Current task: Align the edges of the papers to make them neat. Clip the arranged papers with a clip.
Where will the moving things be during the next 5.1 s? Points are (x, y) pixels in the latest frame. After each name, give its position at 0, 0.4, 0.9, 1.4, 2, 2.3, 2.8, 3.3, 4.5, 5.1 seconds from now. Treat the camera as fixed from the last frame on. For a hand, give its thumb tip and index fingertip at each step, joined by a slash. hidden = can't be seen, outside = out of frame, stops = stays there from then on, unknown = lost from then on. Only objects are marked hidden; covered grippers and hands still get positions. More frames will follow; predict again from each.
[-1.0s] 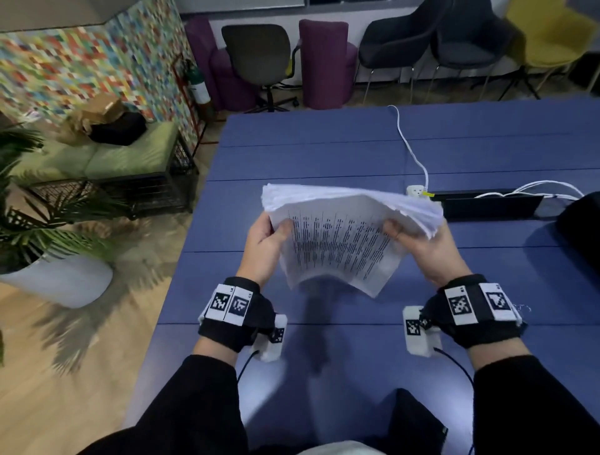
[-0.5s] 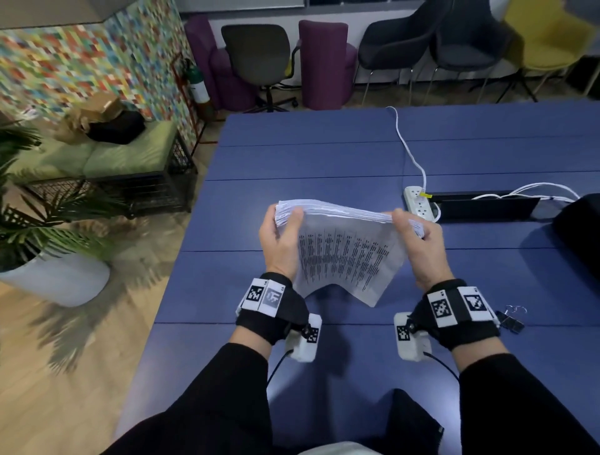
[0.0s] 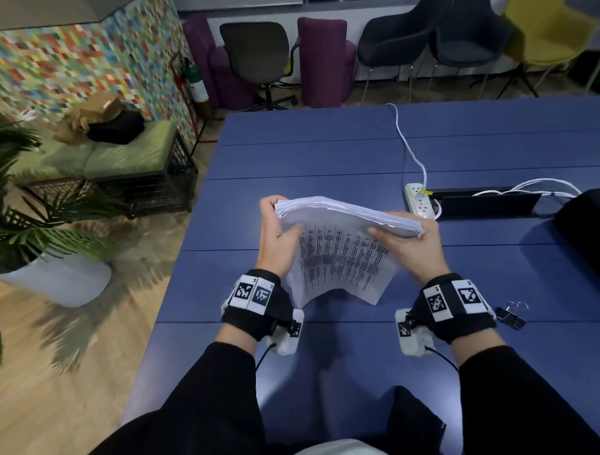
stack of printed white papers: (343, 248) (345, 248) (343, 248) (336, 254) (324, 243) (323, 233) (334, 267) (380, 250) (411, 327) (400, 354)
left hand: (302, 223)/(292, 205) (288, 228)/(298, 214) (293, 220)/(299, 215) (322, 210)/(314, 209) (245, 233)/(248, 227) (261, 244)/(256, 236) (258, 250)/(245, 229) (337, 197)/(347, 198) (350, 262)/(360, 249) (342, 302)/(354, 300)
right hand: (369, 229)/(372, 215) (375, 233)/(377, 221) (367, 228)/(383, 219) (347, 210)/(357, 216) (398, 241)/(393, 233) (384, 238)/(390, 224) (373, 248)/(379, 249) (418, 224)/(441, 225) (442, 249)/(434, 233) (500, 312)/(517, 308)

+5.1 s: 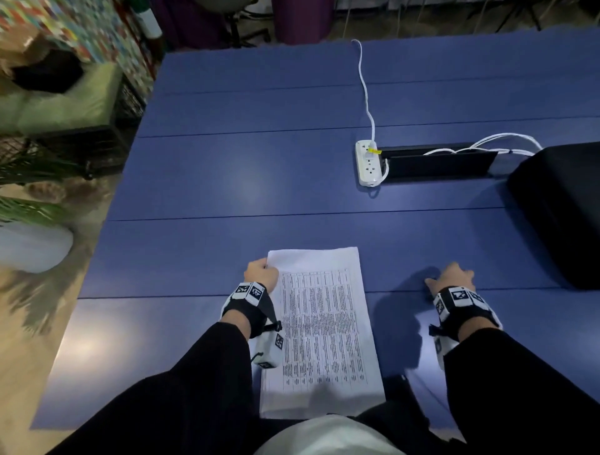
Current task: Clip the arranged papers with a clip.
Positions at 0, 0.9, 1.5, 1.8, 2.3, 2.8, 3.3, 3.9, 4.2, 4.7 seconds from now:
stack of printed white papers: (320, 326) (318, 322) (319, 321) (319, 321) (320, 325) (320, 325) (320, 328) (301, 336) (301, 285) (271, 217)
black binder clip: hidden (371, 276) (373, 281) (359, 241) (305, 248) (300, 252) (297, 257) (305, 271) (300, 202) (238, 163)
left hand: (266, 275)/(277, 274) (275, 265)/(277, 269) (283, 259)/(281, 266) (281, 253)/(283, 261) (294, 255)/(282, 272) (297, 254)/(287, 255) (295, 249)/(286, 261) (309, 277)/(296, 261) (264, 294)/(255, 305) (227, 259)/(230, 261)
right hand: (428, 282)/(447, 277) (379, 277)/(380, 279) (369, 276)/(379, 266) (366, 245)/(368, 231) (325, 246)/(309, 239) (313, 245)/(300, 232) (301, 297)/(303, 280) (302, 279)/(311, 269) (302, 219)/(310, 181) (307, 253)/(305, 252)

